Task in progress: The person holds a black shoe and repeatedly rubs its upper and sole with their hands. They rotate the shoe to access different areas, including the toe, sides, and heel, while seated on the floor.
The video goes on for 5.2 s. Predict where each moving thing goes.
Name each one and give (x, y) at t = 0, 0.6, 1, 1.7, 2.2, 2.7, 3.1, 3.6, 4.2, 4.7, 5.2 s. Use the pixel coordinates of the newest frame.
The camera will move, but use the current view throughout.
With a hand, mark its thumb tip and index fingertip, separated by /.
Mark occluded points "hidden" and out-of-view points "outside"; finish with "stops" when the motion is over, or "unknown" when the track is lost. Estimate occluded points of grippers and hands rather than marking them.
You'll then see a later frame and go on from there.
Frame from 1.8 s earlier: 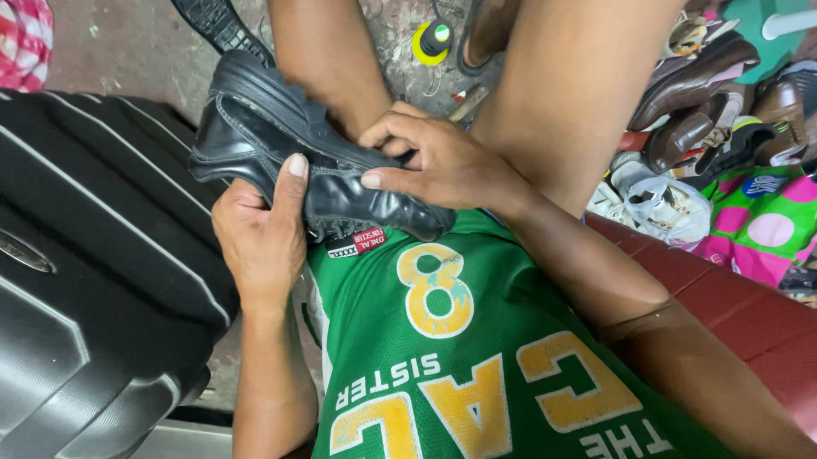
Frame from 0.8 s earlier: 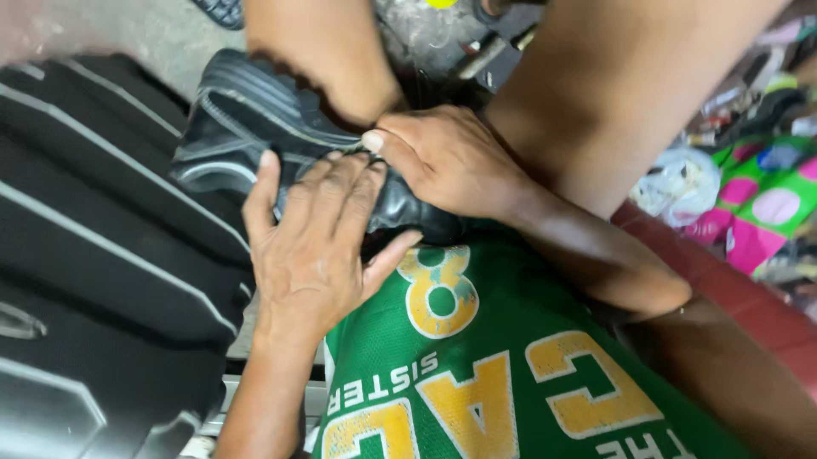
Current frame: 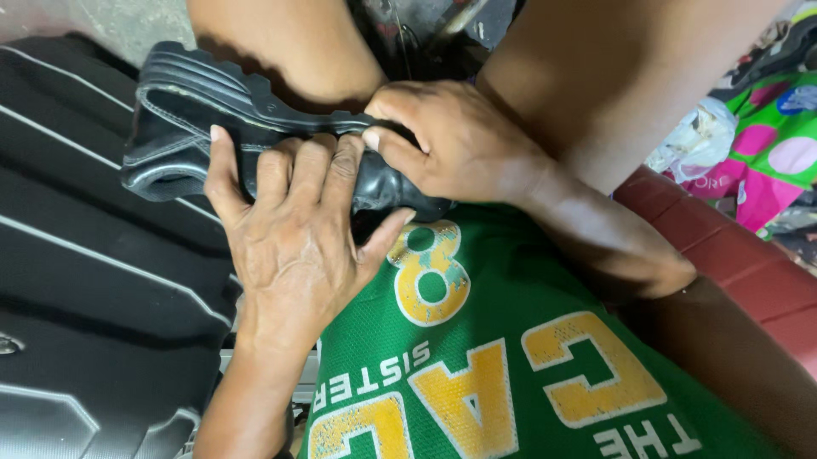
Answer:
black leather lace-up shoe: (281, 140) (268, 145) (275, 143) (292, 175) (292, 180) (282, 161) (271, 157) (279, 157) (289, 162) (312, 170) (295, 169)
left hand: (409, 215)/(351, 137) (401, 207)/(360, 165) (396, 192)/(358, 156) (318, 174)/(260, 122) (279, 227)/(287, 158) (295, 186)/(287, 164) (308, 173)/(301, 177) (301, 208)/(303, 181) (323, 231)/(305, 156) (334, 249)/(310, 162) (299, 191)/(294, 168)
right hand: (373, 141)/(382, 127) (374, 131)/(377, 124) (384, 146)/(373, 135) (373, 199)/(367, 153) (314, 167)/(320, 137) (306, 141)/(303, 108) (303, 146)/(288, 100) (325, 113)/(328, 95) (312, 128)/(325, 112) (321, 126)/(336, 119) (318, 160)/(327, 131)

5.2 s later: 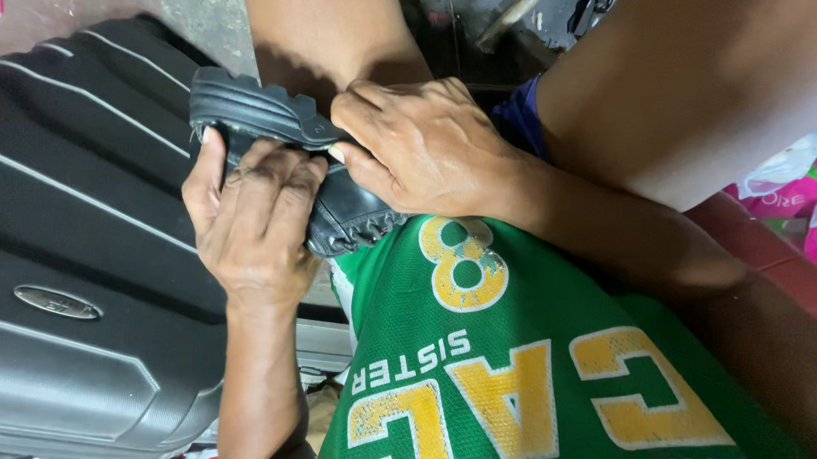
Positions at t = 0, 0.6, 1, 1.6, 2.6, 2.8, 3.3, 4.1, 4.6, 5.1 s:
black leather lace-up shoe: (319, 163) (308, 160) (300, 155) (298, 138) (292, 134) (314, 133) (296, 134) (273, 125) (310, 148) (308, 170)
left hand: (322, 185)/(318, 162) (276, 211)/(193, 224) (303, 186)/(293, 199) (279, 161)/(294, 143) (283, 141)/(270, 96) (312, 154)/(319, 119) (327, 170)/(323, 127) (309, 155)/(292, 97) (302, 174)/(313, 124) (344, 251)/(308, 200)
right hand: (342, 155)/(353, 125) (343, 156)/(357, 123) (334, 152)/(347, 120) (366, 136)/(351, 101) (364, 142)/(348, 69) (373, 133)/(356, 73) (368, 113)/(339, 57) (359, 145)/(347, 53) (390, 224)/(373, 77) (413, 190)/(366, 119)

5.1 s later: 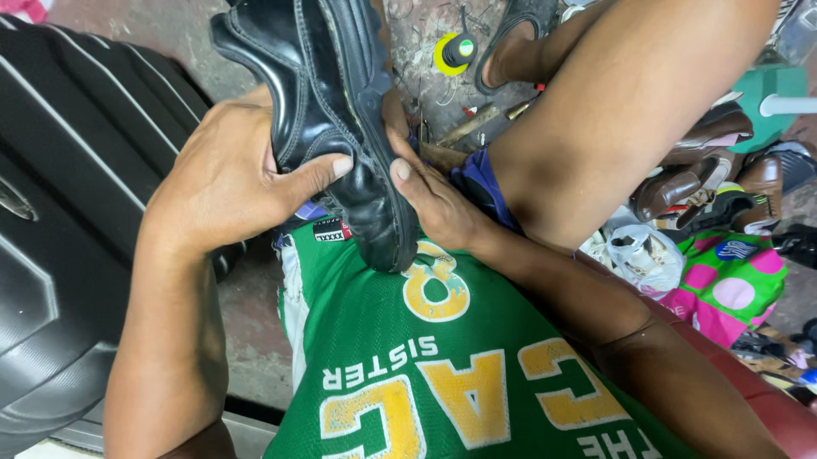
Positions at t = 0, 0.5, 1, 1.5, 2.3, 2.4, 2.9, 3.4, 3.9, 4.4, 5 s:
black leather lace-up shoe: (332, 115) (338, 113) (300, 108) (302, 97) (301, 83) (298, 76) (307, 82) (309, 87) (306, 91) (332, 78) (375, 75)
left hand: (338, 171)/(326, 129) (353, 154)/(368, 121) (314, 151)/(327, 132) (315, 124)/(326, 109) (297, 81)/(310, 70) (300, 75)/(317, 64) (307, 71)/(321, 70) (302, 78)/(326, 81) (298, 96)/(320, 98) (316, 45)/(329, 53) outside
right hand: (397, 164)/(376, 117) (404, 152)/(384, 99) (374, 183)/(367, 116) (373, 127)/(370, 113) (368, 127)/(351, 84) (356, 140)/(356, 82) (369, 132)/(370, 105) (378, 118)/(373, 110) (385, 132)/(372, 118) (366, 134)/(381, 68) (409, 89)/(383, 63)

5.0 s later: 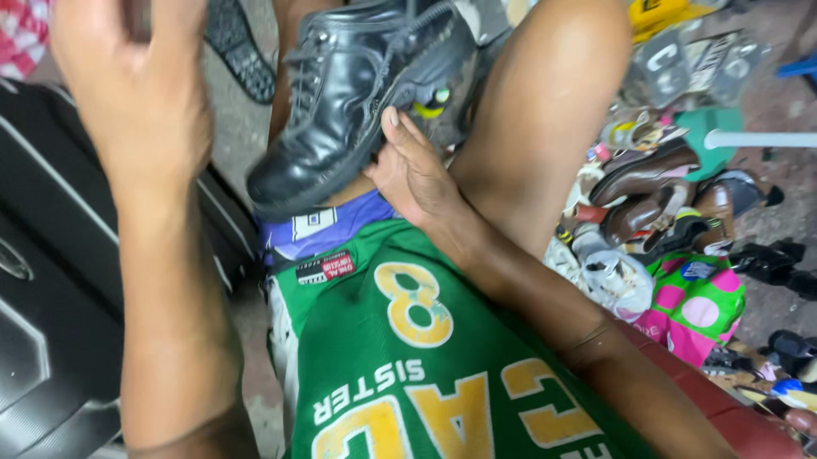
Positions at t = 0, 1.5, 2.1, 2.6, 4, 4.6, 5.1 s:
black leather lace-up shoe: (357, 102) (291, 83) (303, 37) (351, 36) (350, 113) (351, 129) (366, 130)
left hand: (187, 13)/(179, 16) (180, 11)/outside (294, 87)/(293, 73) (377, 135)/(348, 136) outside (283, 14)/(367, 37) (347, 114)/(338, 65)
right hand: (391, 113)/(364, 90) (380, 134)/(325, 141) (342, 148)/(353, 69) (410, 104)/(356, 112) (402, 101)/(442, 22) (335, 96)/outside (355, 76)/(391, 2)

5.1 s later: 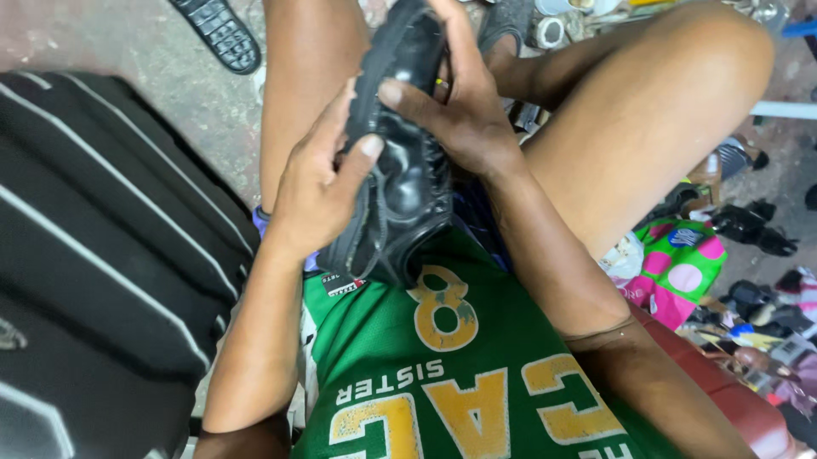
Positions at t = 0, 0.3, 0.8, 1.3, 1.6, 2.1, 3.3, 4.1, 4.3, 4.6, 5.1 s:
black leather lace-up shoe: (393, 153) (397, 154) (398, 147) (394, 144) (389, 141) (384, 148) (418, 223) (425, 227) (428, 221) (421, 215) (419, 213)
left hand: (374, 140)/(356, 78) (358, 138)/(340, 87) (364, 153)/(359, 94) (347, 142)/(335, 80) (342, 135)/(332, 76) (343, 124)/(339, 89) (415, 173)/(409, 164) (424, 171)/(421, 155) (436, 180)/(444, 138) (427, 153)/(436, 130) (437, 153)/(462, 99)
right hand: (379, 94)/outside (381, 111)/(408, 24) (397, 89)/(420, 17) (401, 73)/(417, 11) (394, 87)/(427, 17) (382, 103)/(410, 29) (411, 272)/(430, 205) (416, 281)/(447, 233) (412, 278)/(440, 213) (400, 275)/(442, 217) (410, 271)/(426, 200)

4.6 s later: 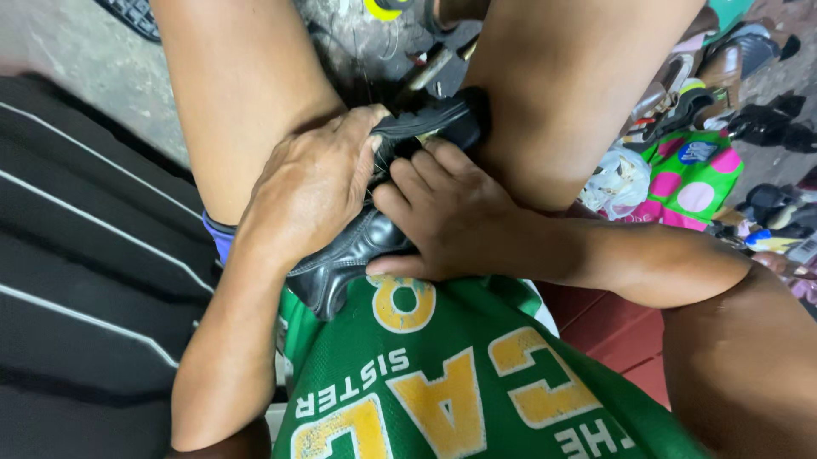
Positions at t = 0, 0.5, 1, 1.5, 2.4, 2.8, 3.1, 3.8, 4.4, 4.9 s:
black leather lace-up shoe: (380, 204) (376, 204) (380, 195) (384, 193) (371, 193) (352, 189) (351, 190) (343, 139) (279, 222) (264, 182)
left hand: (374, 135)/(379, 105) (383, 133)/(398, 66) (373, 128)/(393, 74) (378, 117)/(406, 67) (382, 159)/(407, 103) (397, 217)/(393, 133) (397, 209)/(396, 128) (209, 267)/(228, 236) (275, 234)/(254, 186) (303, 229)/(285, 205)
right hand: (370, 270)/(404, 201) (380, 264)/(384, 185) (393, 232)/(401, 150) (390, 231)/(417, 160) (418, 178)/(433, 128) (417, 183)/(428, 127) (419, 191)/(424, 129) (434, 195)/(484, 132) (402, 286)/(402, 231) (317, 180)/(322, 168)

